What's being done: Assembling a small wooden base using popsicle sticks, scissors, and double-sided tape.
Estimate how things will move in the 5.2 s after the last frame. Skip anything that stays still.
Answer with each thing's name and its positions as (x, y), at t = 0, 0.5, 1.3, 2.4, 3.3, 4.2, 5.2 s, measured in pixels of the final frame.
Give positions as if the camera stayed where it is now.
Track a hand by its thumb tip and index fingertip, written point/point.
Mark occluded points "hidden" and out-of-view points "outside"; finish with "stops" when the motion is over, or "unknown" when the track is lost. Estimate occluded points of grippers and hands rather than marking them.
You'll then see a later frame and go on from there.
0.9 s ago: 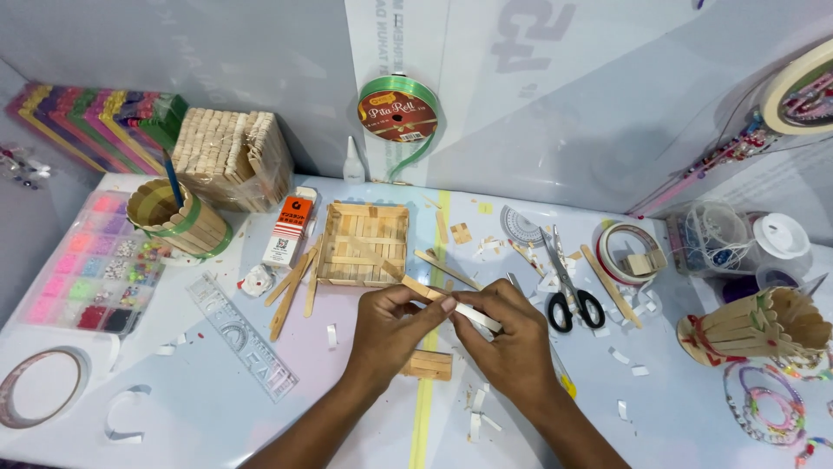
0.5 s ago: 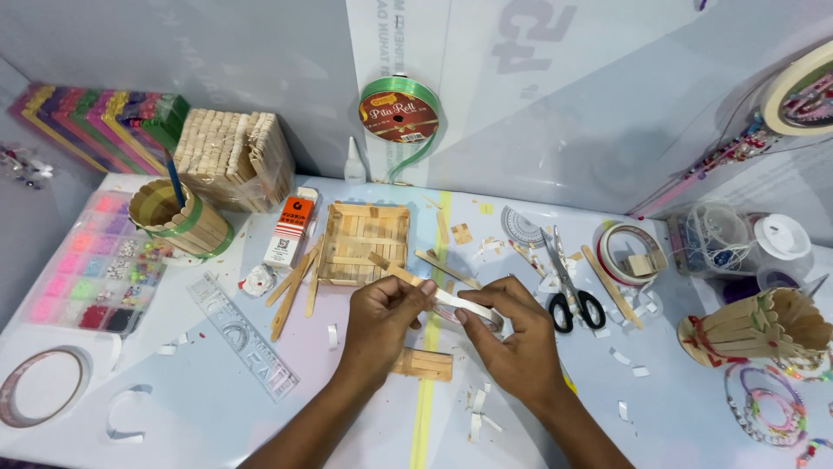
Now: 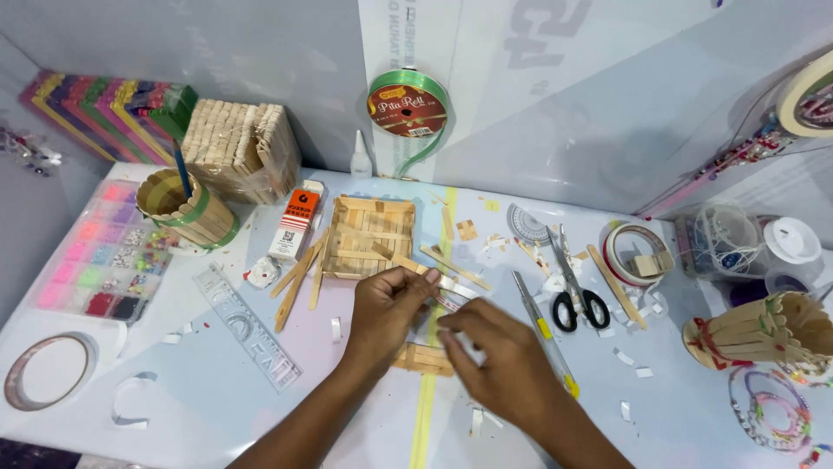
white double-sided tape roll: (461, 297) (466, 302) (459, 300) (464, 312) (461, 315) (460, 303) (451, 303)
small cut wooden stick piece: hidden hidden (463, 309) (480, 295) (472, 289) (479, 298) (458, 282)
right hand: (442, 336)/(437, 327) (437, 335)/(424, 319) (466, 322)/(474, 307) (488, 304)/(486, 290) (474, 303)/(476, 285) (483, 310)/(480, 292) (462, 291)/(463, 279)

